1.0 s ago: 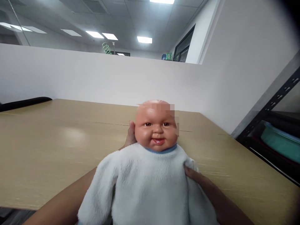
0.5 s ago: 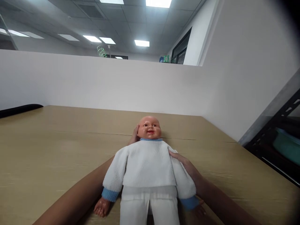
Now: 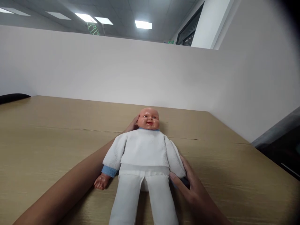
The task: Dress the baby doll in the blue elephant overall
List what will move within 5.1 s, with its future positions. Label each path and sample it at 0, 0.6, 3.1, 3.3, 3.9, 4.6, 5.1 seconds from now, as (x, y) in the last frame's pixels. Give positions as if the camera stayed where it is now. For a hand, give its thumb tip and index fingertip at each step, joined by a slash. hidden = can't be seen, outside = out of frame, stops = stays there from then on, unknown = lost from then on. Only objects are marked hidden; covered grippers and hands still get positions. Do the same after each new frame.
baby doll in white top: (145, 159) (146, 155) (146, 150) stops
left hand: (139, 113)/(150, 116) (140, 117)/(144, 119) outside outside unknown

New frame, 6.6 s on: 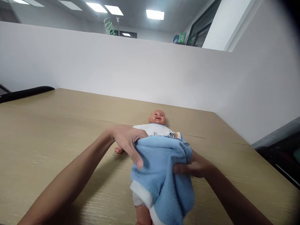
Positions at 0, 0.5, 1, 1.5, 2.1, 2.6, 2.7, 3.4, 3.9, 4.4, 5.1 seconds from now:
blue elephant overall: (162, 172) (169, 173) (168, 194) (159, 193) (160, 175) (153, 203) (152, 202) (149, 200) (152, 197) (153, 194) (158, 183)
left hand: (140, 174)/(140, 162) (153, 171)/(152, 170) (150, 211)/(161, 188) (149, 188)/(149, 181) (149, 172)/(150, 164) (141, 204)/(143, 194) (139, 205)/(140, 193) (138, 200)/(140, 177) (139, 193)/(140, 172) (139, 193)/(142, 174) (139, 186)/(141, 175)
right hand: (172, 172)/(158, 155) (184, 188)/(161, 163) outside/(155, 181) (165, 193)/(163, 189) (165, 173)/(165, 172) (163, 205)/(161, 204) (162, 206)/(160, 204) (158, 213)/(155, 176) (161, 207)/(153, 182) (161, 207)/(156, 195) (166, 180)/(162, 158)

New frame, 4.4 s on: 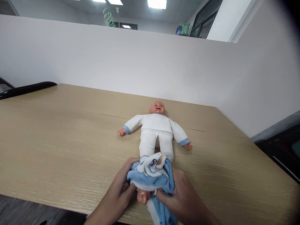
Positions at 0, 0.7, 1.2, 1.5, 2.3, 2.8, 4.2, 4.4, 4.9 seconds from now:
blue elephant overall: (154, 178) (158, 169) (161, 170) (162, 173) (162, 175) (166, 173) (166, 169) (166, 165) (168, 167)
left hand: (141, 177)/(144, 161) (141, 170)/(142, 161) (146, 151)/(146, 147) (164, 168)/(164, 152) (158, 178)/(160, 171) (172, 166)/(168, 164) (168, 169)/(167, 169) (165, 163)/(168, 165) (173, 165)/(174, 167)
right hand: (161, 188)/(156, 178) (166, 167)/(163, 148) (171, 170)/(163, 148) (171, 174)/(164, 156) (182, 186)/(173, 182) (180, 169)/(168, 165) (181, 173)/(168, 161) (180, 161)/(174, 159) (182, 161)/(175, 161)

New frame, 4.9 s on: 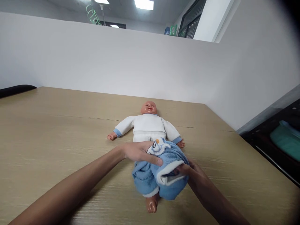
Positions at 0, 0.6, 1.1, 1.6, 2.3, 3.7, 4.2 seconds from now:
blue elephant overall: (161, 169) (162, 174) (163, 182) (163, 190) (161, 180) (149, 161) (146, 153)
left hand: (165, 167)/(167, 168) (165, 180)/(164, 172) (166, 176)/(165, 170) (158, 191)/(166, 166) (162, 184)/(165, 160) (137, 143)/(138, 144) (141, 129)/(138, 131)
right hand: (174, 162)/(168, 162) (173, 174)/(165, 157) (170, 190)/(172, 171) (175, 199)/(177, 191) (174, 184)/(176, 172) (166, 147)/(162, 144) (160, 140)/(160, 139)

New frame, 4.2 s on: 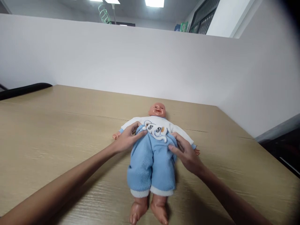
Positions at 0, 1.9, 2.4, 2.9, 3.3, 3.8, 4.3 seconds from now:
blue elephant overall: (153, 156) (158, 150) (154, 152) (154, 151) (158, 155) (157, 154) (155, 153)
left hand: (149, 131)/(146, 132) (141, 132)/(142, 131) (141, 126)/(142, 127) (139, 126)/(143, 127) (141, 128)/(142, 131) (141, 127)/(140, 131) (137, 128)/(140, 129)

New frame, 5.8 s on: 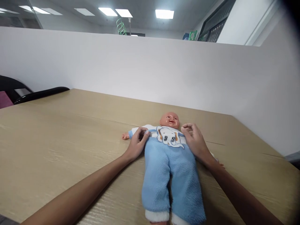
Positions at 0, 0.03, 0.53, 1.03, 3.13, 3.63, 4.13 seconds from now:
left hand: (150, 132)/(149, 133) (149, 132)/(149, 133) (149, 134)/(150, 134) (149, 139)/(150, 138) unknown
right hand: (181, 127)/(183, 128) (180, 126)/(181, 126) (147, 134)/(141, 133) (155, 127)/(147, 123) (169, 126)/(172, 129) (179, 136)/(181, 140) (208, 168)/(207, 154)

